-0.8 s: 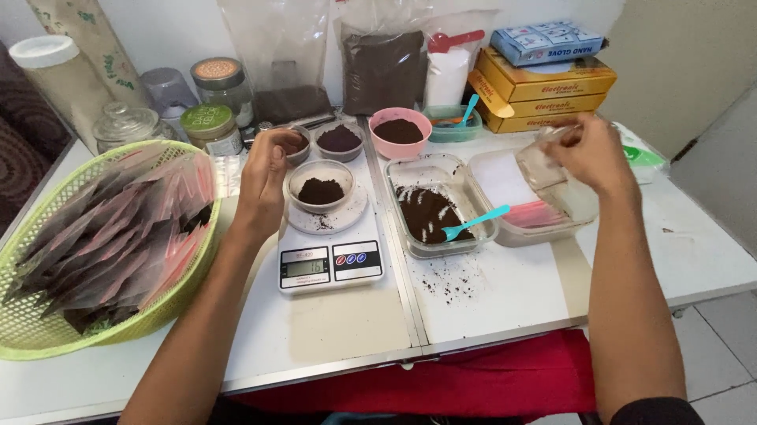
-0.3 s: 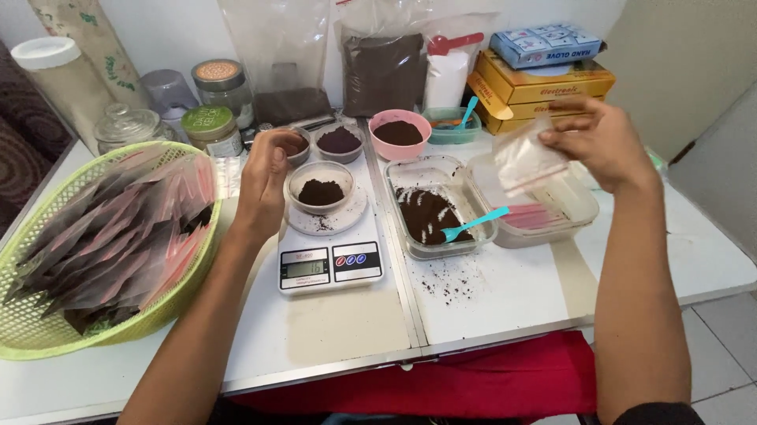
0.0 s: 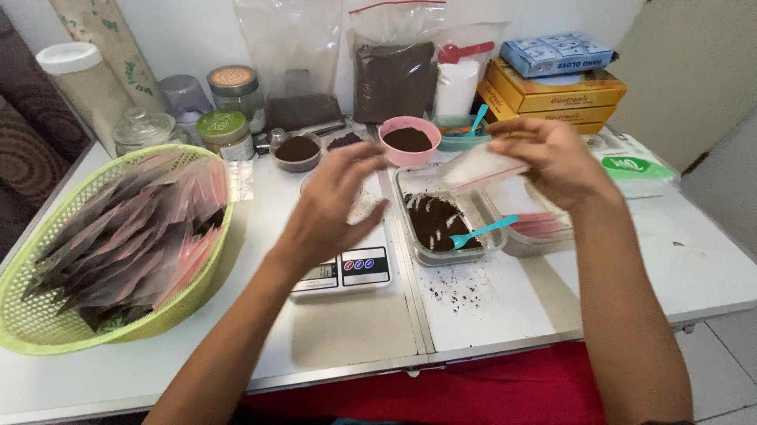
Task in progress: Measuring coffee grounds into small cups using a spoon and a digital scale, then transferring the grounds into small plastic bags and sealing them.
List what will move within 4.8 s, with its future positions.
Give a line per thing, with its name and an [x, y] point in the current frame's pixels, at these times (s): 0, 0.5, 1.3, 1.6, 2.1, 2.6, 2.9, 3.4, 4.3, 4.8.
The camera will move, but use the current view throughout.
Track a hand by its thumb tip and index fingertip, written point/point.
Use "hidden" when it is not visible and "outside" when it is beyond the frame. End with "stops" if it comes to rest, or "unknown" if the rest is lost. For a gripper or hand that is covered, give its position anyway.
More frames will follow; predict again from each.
small clear zip bag: [483, 169] [386, 172] [370, 185] [381, 199] [380, 213] [379, 233] [376, 229] [377, 233] [322, 146] [310, 161]
stained clear zip bag: [486, 171] [417, 171] [534, 190] [526, 190] stops
turquoise plastic spoon: [483, 230] [483, 230] [483, 230] [483, 230] [483, 230] [483, 230] hidden hidden [469, 230] [454, 195]
left hand: [385, 197]/[387, 161] [395, 182]/[390, 166] [391, 190]/[359, 175] [404, 209]/[367, 189] [402, 219]/[386, 196] [404, 259]/[410, 224] [406, 264]/[399, 235] [410, 272]/[405, 243] [357, 163]/[341, 129] [339, 168]/[324, 147]
right hand: [494, 147]/[490, 127] [421, 177]/[409, 161] [553, 190]/[550, 174] [528, 154]/[526, 137] [388, 238]/[388, 219] [413, 234]/[393, 247] [396, 249]/[379, 238] [399, 250]/[392, 252] [475, 233]/[479, 227] [446, 198]/[456, 193]

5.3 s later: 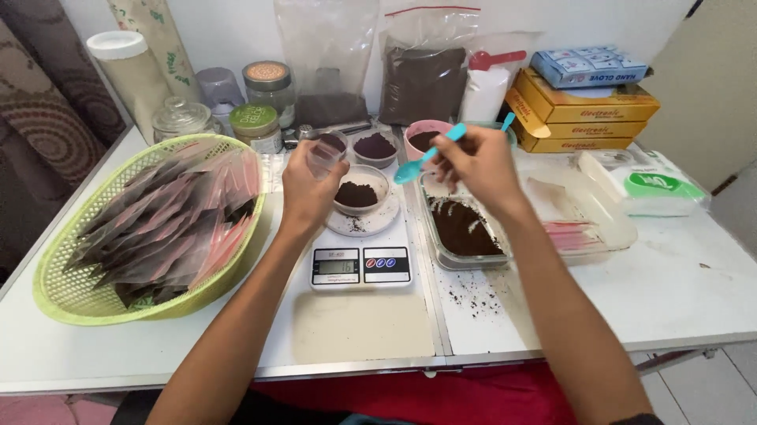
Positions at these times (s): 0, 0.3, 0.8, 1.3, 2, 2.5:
small clear zip bag: [324, 158] [322, 161] [334, 163] [343, 174] [333, 169] [336, 167]
turquoise plastic spoon: [429, 153] [381, 168] [403, 157] [367, 164] [382, 182] [412, 154]
left hand: [348, 165]/[334, 151] [346, 163]/[334, 154] [358, 174]/[345, 161] [367, 187]/[350, 164] [357, 175]/[343, 162] [353, 180]/[345, 167]
right hand: [436, 139]/[435, 150] [383, 160]/[385, 174] [413, 146]/[409, 155] [372, 158]/[369, 153] [384, 172]/[380, 177] [424, 140]/[414, 152]

